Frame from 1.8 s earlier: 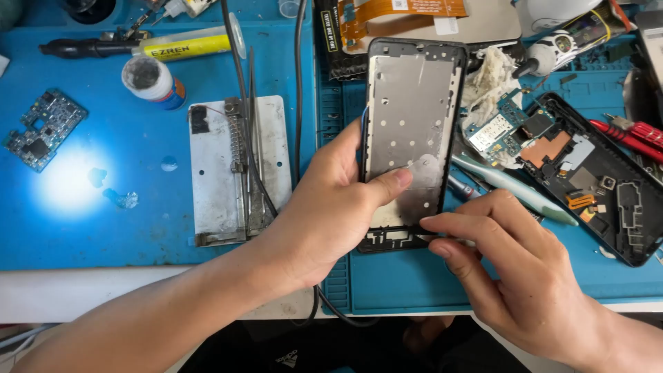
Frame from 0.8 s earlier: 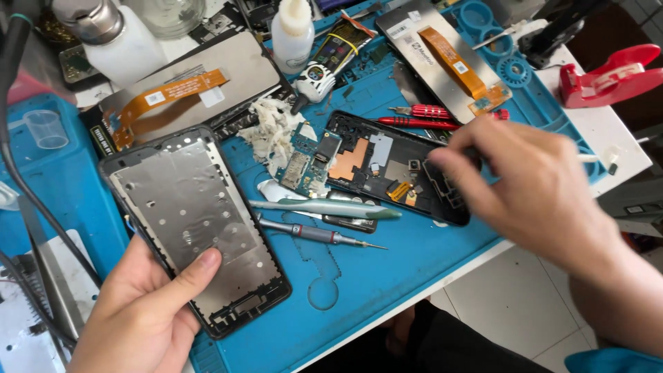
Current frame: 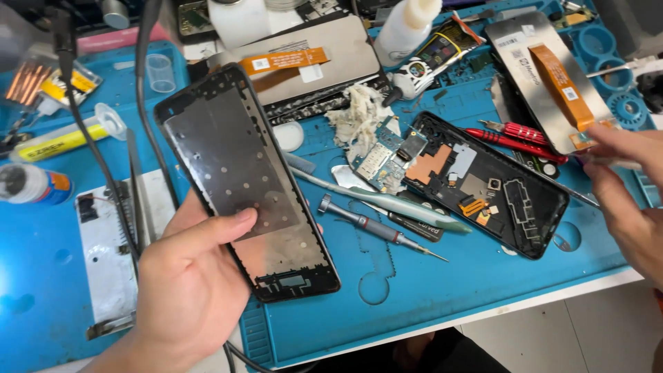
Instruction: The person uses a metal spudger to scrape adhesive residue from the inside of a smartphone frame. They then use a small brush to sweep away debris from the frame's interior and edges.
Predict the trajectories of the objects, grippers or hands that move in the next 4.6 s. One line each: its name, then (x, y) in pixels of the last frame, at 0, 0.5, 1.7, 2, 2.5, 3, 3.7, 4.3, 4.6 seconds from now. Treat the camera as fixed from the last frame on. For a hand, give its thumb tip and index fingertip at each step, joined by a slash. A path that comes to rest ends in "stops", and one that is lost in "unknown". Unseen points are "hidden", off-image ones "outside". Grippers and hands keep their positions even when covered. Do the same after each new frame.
black smartphone frame with silver plate: (247, 183) (266, 192) (300, 193) (304, 213) (308, 212) (309, 211) (311, 204) (316, 202) (316, 202)
metal spudger with cream handle: (632, 165) (619, 172) (447, 200) (381, 211) (342, 254) (348, 255) (344, 248) stops
left hand: (245, 215)/(249, 146) (260, 222)/(264, 150) (292, 233)/(293, 153) (286, 245)/(299, 201) (277, 243)/(300, 169) (280, 241)/(297, 168) (279, 237)/(295, 164) (284, 237)/(295, 163) (284, 236)/(296, 162)
right hand: (597, 161)/(596, 121) (584, 166)/(580, 143) (501, 240)/(477, 208) (320, 292)/(311, 289) (270, 304)/(274, 304) (274, 303)/(280, 299) (278, 304)/(265, 297) (274, 291)/(282, 296) (275, 294)/(270, 293)

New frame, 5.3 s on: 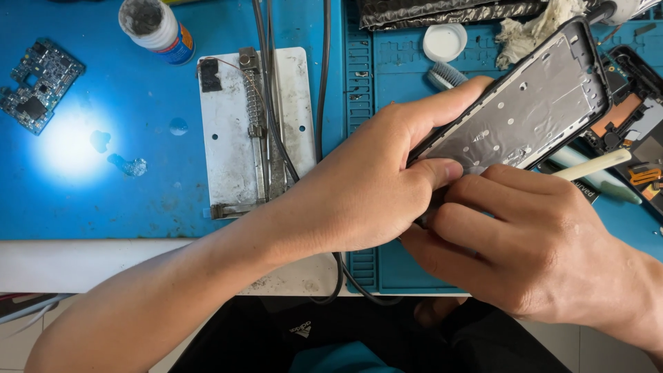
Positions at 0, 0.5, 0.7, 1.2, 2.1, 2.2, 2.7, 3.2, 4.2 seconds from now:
metal spudger with cream handle: (541, 181) (541, 177) (542, 183) (544, 183) (541, 191) (539, 191) (544, 194) stops
right hand: (411, 221)/(427, 232) (420, 233)/(416, 230) (411, 224)/(422, 225) (422, 234)/(419, 230) (415, 230)/(409, 221) (414, 227)/(413, 224) (413, 231)/(418, 228) stops

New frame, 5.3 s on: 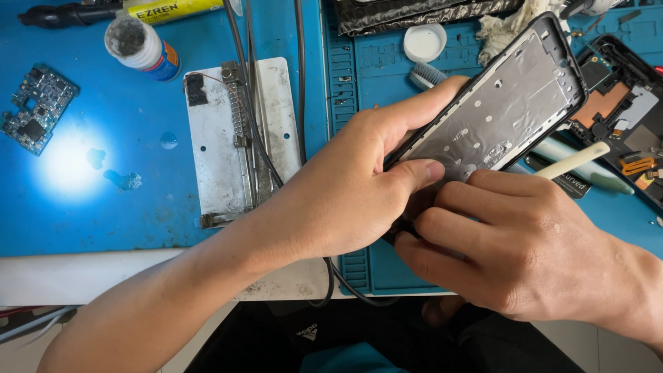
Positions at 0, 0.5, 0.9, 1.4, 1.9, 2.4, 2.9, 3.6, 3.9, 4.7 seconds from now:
black smartphone frame with silver plate: (485, 122) (485, 123) (493, 124) (484, 128) (457, 82) (456, 85) (470, 77) (473, 77) (469, 76) (436, 88)
metal spudger with cream handle: (526, 180) (525, 179) (519, 177) (603, 168) (574, 216) (563, 205) (599, 186) (582, 202) (528, 218) outside
left hand: (442, 160)/(473, 71) (442, 161)/(469, 74) (446, 167)/(473, 74) (449, 164)/(478, 67) (436, 121)/(425, 35) (434, 125)/(423, 38) (437, 130)/(422, 30) (440, 126)/(428, 31) (437, 127)/(428, 32) (432, 130)/(410, 45)
right hand: (408, 239)/(411, 240) (411, 242)/(413, 239) (414, 252)/(418, 249) (473, 213)/(450, 215) (468, 240)/(476, 212) (483, 218)/(463, 216) (511, 201)/(496, 204) (468, 213)/(459, 187) (437, 221)/(427, 213) outside

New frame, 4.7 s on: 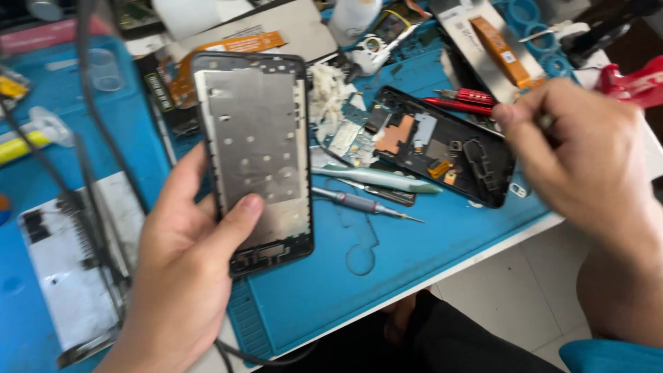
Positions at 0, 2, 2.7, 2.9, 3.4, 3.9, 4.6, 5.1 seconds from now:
black smartphone frame with silver plate: (255, 164) (268, 172) (255, 169) (257, 168) (259, 166) stops
green and white toothbrush: (347, 174) (363, 181) (492, 189) (461, 238) (410, 248) (415, 245) (414, 246) (431, 260)
left hand: (256, 201)/(226, 135) (270, 211)/(250, 157) (258, 215)/(238, 162) (260, 219)/(239, 159) stops
right hand: (502, 112)/(519, 129) (402, 206)/(386, 187) (537, 205)/(517, 172) (511, 244)/(481, 219) (453, 260)/(419, 233) (468, 248)/(429, 230) (460, 247)/(426, 227) (468, 264)/(439, 241)

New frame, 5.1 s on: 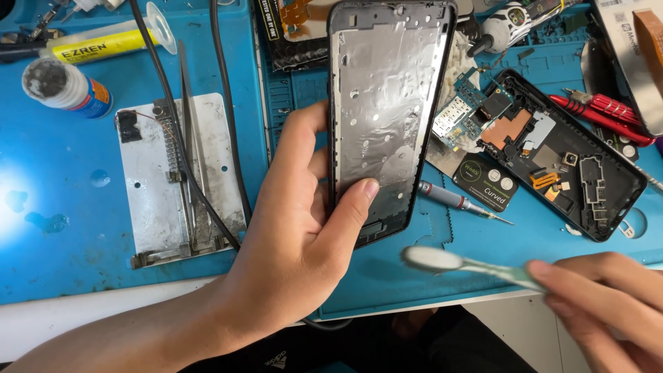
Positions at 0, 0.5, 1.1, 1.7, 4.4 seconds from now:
black smartphone frame with silver plate: (384, 120) (383, 123) (376, 123) (375, 137) (365, 145)
green and white toothbrush: (518, 276) (531, 250) (453, 253) (421, 249) outside
left hand: (372, 182)/(356, 105) (374, 178)/(359, 107) (368, 168)/(352, 103) (366, 174)/(358, 112) (371, 187)/(347, 119)
right hand: (551, 291)/(526, 258) (588, 282)/(548, 235) (503, 266)/(458, 242) (471, 253)/(432, 234) outside

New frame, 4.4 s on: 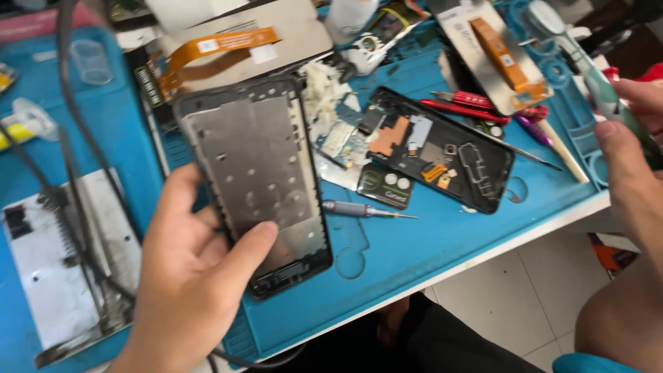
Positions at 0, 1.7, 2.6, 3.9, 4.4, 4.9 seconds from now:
black smartphone frame with silver plate: (256, 186) (265, 194) (362, 287) (314, 274) (304, 276) (311, 279)
metal spudger with cream handle: (559, 148) hidden (494, 165) (408, 225) (375, 229) (343, 239)
green and white toothbrush: (593, 81) hidden (572, 85) hidden hidden hidden
left hand: (268, 224)/(236, 167) (264, 226)/(262, 167) (225, 229)/(330, 217) (317, 268)/(332, 226) (311, 249)/(321, 212) (314, 252)/(329, 218)
right hand: (608, 122)/(618, 83) (467, 219)/(504, 232) (427, 228)/(487, 197) (381, 229)/(360, 197) (358, 227)/(337, 195) (332, 228)/(316, 197)

